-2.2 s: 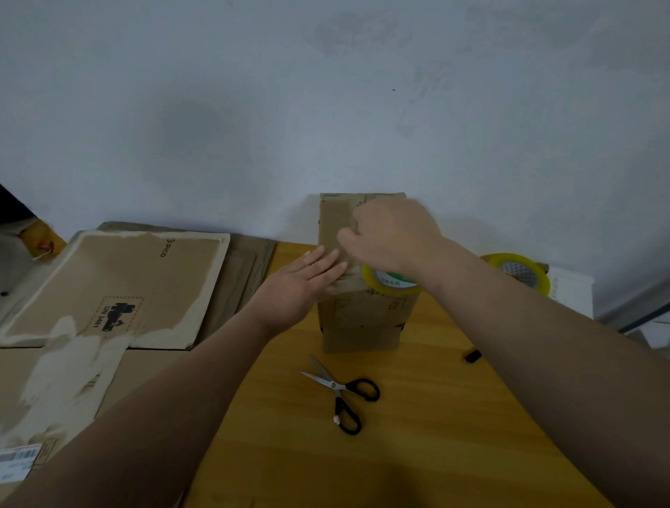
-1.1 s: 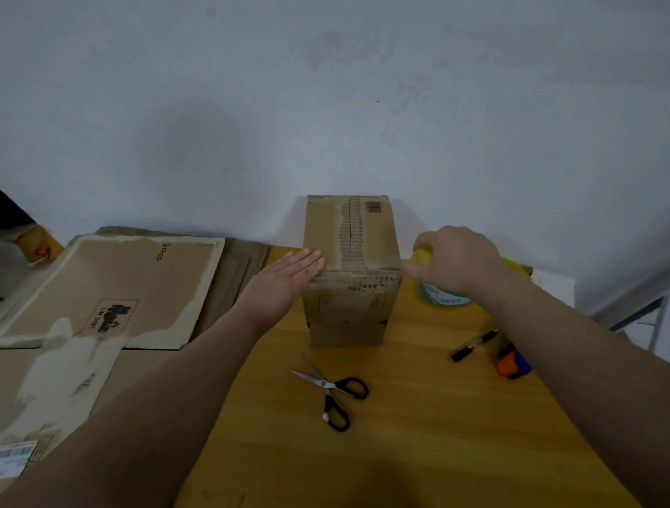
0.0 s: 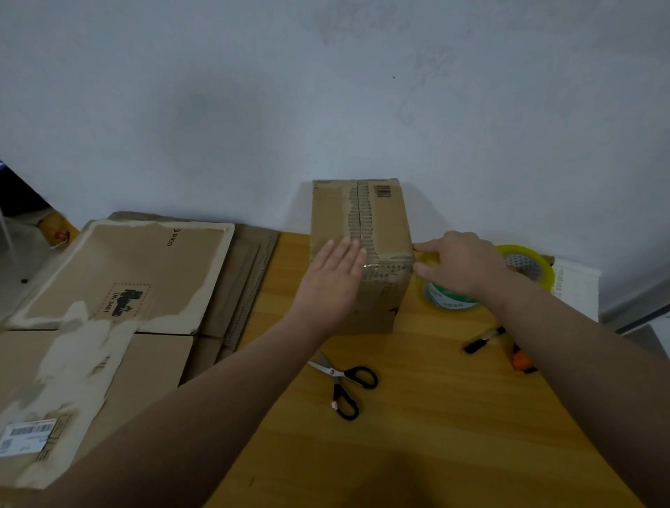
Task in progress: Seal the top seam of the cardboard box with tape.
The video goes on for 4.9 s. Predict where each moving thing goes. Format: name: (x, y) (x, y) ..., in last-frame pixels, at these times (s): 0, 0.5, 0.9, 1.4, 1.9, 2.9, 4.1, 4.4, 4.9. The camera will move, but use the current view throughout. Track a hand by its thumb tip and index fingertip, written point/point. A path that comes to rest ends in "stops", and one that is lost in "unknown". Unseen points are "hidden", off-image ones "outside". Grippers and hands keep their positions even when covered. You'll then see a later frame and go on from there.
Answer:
small brown cardboard box: (362, 255) (364, 255) (375, 248) (391, 239) (395, 254) (403, 259) (403, 248) (390, 263) (390, 263)
yellowish tape roll with green core: (448, 285) (412, 307) (410, 312) (378, 312) (327, 315) (315, 320) (319, 317) (321, 315) (322, 326)
left hand: (353, 272)/(367, 234) (328, 264)/(365, 245) (360, 285)/(381, 251) (357, 262)/(335, 278) (333, 264)/(319, 263) (321, 282)/(309, 307) (326, 286)/(313, 294) (329, 293)/(312, 288) (324, 302)/(312, 290)
right hand: (408, 258)/(408, 237) (387, 291)/(396, 253) (384, 292)/(389, 252) (353, 281)/(381, 250) (361, 282)/(344, 230) (338, 264)/(345, 220) (336, 252)/(347, 217) (351, 265)/(345, 242) (346, 395)/(351, 370)

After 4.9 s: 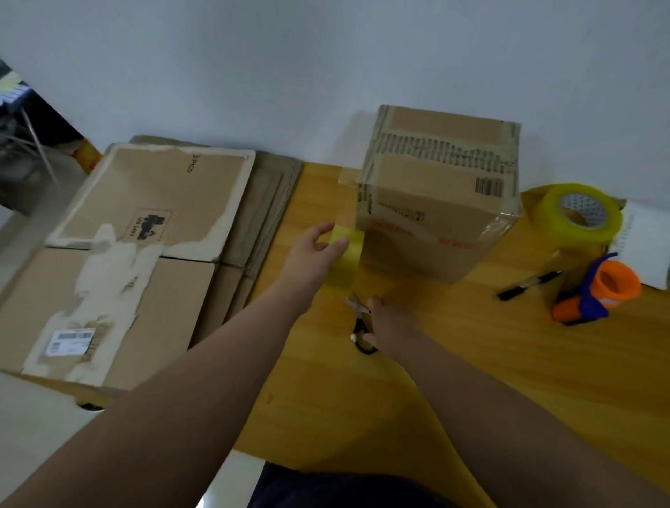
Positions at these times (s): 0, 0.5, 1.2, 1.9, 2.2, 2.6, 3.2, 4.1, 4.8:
yellowish tape roll with green core: (343, 259) (343, 264) (338, 271) (329, 274) (330, 272) (331, 275) (315, 292) (401, 321) (411, 335)
black-handled scissors: (363, 317) (437, 279) (399, 249) (377, 247) (381, 246) (377, 245) (385, 268) (424, 314) (424, 314)
left hand: (347, 233)/(334, 221) (345, 233)/(340, 226) (334, 221)/(333, 229) (331, 225)/(331, 228) (334, 222)/(336, 227) (335, 224)/(334, 230) (317, 246)/(314, 253) (404, 290)/(411, 279) (415, 303)/(414, 296)
right hand: (365, 331)/(372, 308) (432, 302)/(426, 278) (395, 261)/(384, 250) (371, 255)/(361, 246) (372, 256)/(364, 244) (364, 253)/(363, 255) (370, 281)/(391, 283) (410, 279)/(411, 290) (432, 291)/(435, 259)

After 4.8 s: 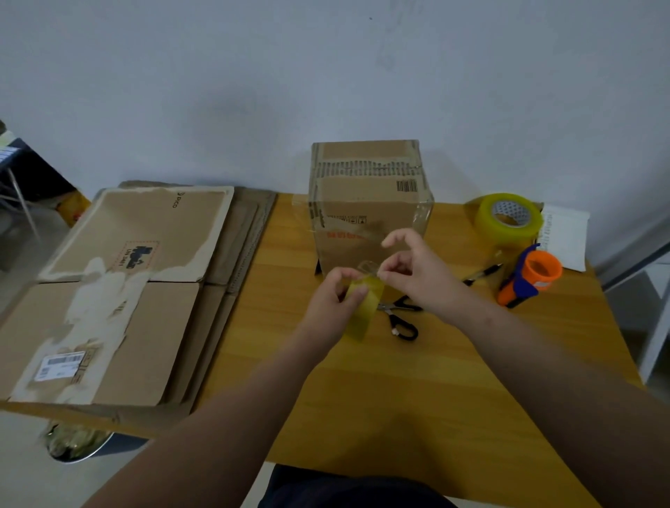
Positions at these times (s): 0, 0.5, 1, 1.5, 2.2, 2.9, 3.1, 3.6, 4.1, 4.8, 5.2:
small brown cardboard box: (368, 204) (368, 204) (368, 204) (368, 204) (322, 201) (316, 205) (318, 206) (316, 203) (322, 205) (320, 203) (319, 199)
yellowish tape roll with green core: (363, 306) (356, 300) (310, 307) (338, 345) (331, 331) stops
left hand: (367, 284)/(366, 279) (366, 289)/(363, 280) (342, 314)/(339, 301) (359, 316)/(351, 307) (282, 230)/(308, 182) (317, 242)/(322, 187) (316, 237)/(324, 187) (306, 234)/(321, 189) (274, 225)/(296, 190) (321, 206)/(326, 184) (327, 211)/(323, 183)
right hand: (379, 273)/(378, 246) (369, 276)/(364, 277) (401, 318)/(421, 322) (385, 265)/(378, 255) (339, 217)/(310, 189) (352, 213)/(340, 205) (342, 228)/(344, 186) (332, 222)/(334, 188) (349, 219)/(341, 184) (327, 192)/(333, 174) (320, 195)/(334, 176)

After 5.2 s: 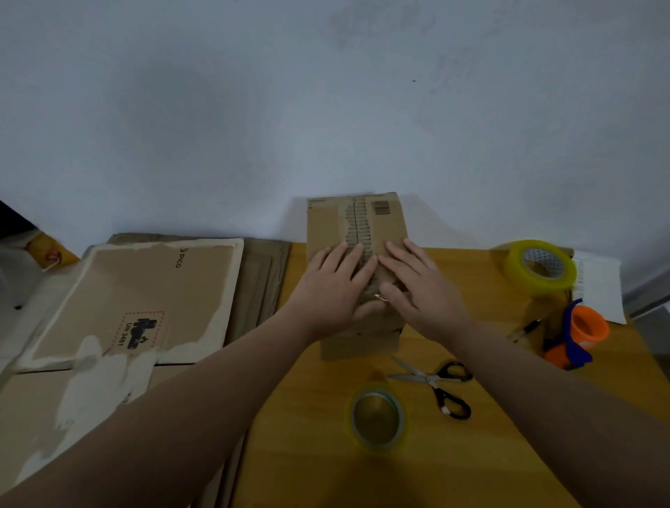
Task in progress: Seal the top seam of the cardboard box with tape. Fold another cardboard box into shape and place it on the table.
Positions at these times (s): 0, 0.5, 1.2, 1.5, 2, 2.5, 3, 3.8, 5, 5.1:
small brown cardboard box: (358, 270) (358, 274) (363, 274) (354, 276) (357, 208) (403, 245) (462, 254) (493, 250) stops
cardboard box with torn white patches: (120, 362) (120, 362) (120, 362) (120, 362) (120, 362) (120, 362) (120, 362) (120, 362) (127, 375) (124, 374)
left hand: (379, 296)/(365, 255) (330, 298)/(334, 275) (307, 263)/(302, 241) (310, 231)/(278, 196) (257, 226)/(267, 243) (352, 293)/(327, 256) (431, 272)/(417, 246) (416, 290)/(399, 270) (73, 492)/(87, 438) (67, 493)/(82, 437)
right hand: (376, 283)/(378, 250) (398, 295)/(385, 264) (399, 269)/(439, 268) (399, 289)/(399, 280) (418, 276)/(435, 248) (503, 255)/(467, 259) (566, 264)/(543, 260) (457, 313)/(460, 306) (173, 433)/(204, 424) (174, 424)/(184, 428)

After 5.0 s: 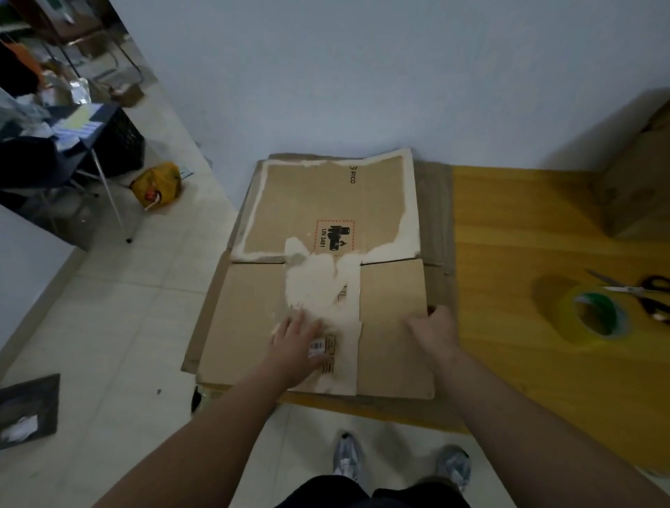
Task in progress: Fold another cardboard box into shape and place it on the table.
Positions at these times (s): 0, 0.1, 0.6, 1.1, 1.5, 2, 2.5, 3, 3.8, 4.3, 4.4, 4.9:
cardboard box with torn white patches: (322, 274) (322, 272) (395, 269) (405, 264) (504, 93) (536, 49) (506, 205) (557, 166) (520, 265) (542, 184) (527, 205) (500, 248)
left hand: (328, 353)/(320, 315) (325, 353)/(318, 314) (318, 328)/(297, 313) (314, 252)/(319, 249) outside outside (510, 238)/(602, 191) (481, 273)/(609, 217) (573, 208)/(544, 198) (602, 177)/(546, 166) (521, 185)/(478, 156) (401, 205)/(337, 175)
right hand: (403, 315)/(420, 313) (409, 305)/(412, 311) (494, 325)/(514, 300) (461, 310)/(464, 293) (578, 160)/(644, 104) unknown

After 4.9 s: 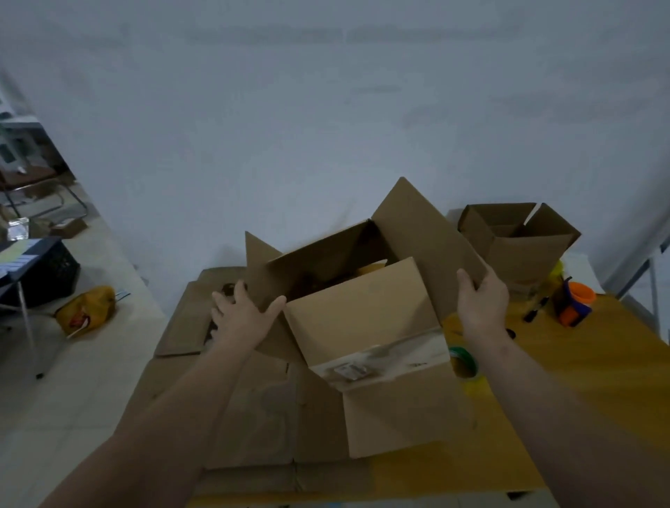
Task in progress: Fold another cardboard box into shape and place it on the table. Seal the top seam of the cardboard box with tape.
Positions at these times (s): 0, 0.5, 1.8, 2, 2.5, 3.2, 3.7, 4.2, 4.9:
yellowish tape roll with green core: (467, 367) (467, 367) (467, 367) (467, 367) (467, 367) (467, 367) (467, 367) (493, 334) (463, 267)
cardboard box with torn white patches: (368, 319) (360, 333) (370, 342) (366, 343) (373, 308) (342, 313) (360, 318) (374, 325) (373, 321)
left hand: (281, 296)/(237, 280) (272, 301)/(277, 295) (353, 341)/(346, 324) (349, 338)/(314, 311) (359, 311)/(320, 282) (369, 370)/(391, 315) (417, 346)/(408, 309) (436, 371)/(422, 335) (369, 296)/(352, 251)
right hand: (463, 268)/(467, 256) (378, 305)/(374, 272) (367, 346)/(374, 309) (400, 335)/(413, 315) (429, 296)/(445, 281) (405, 284)/(417, 276) (424, 291)/(415, 287) (489, 355)/(488, 358) (459, 276)/(460, 269)

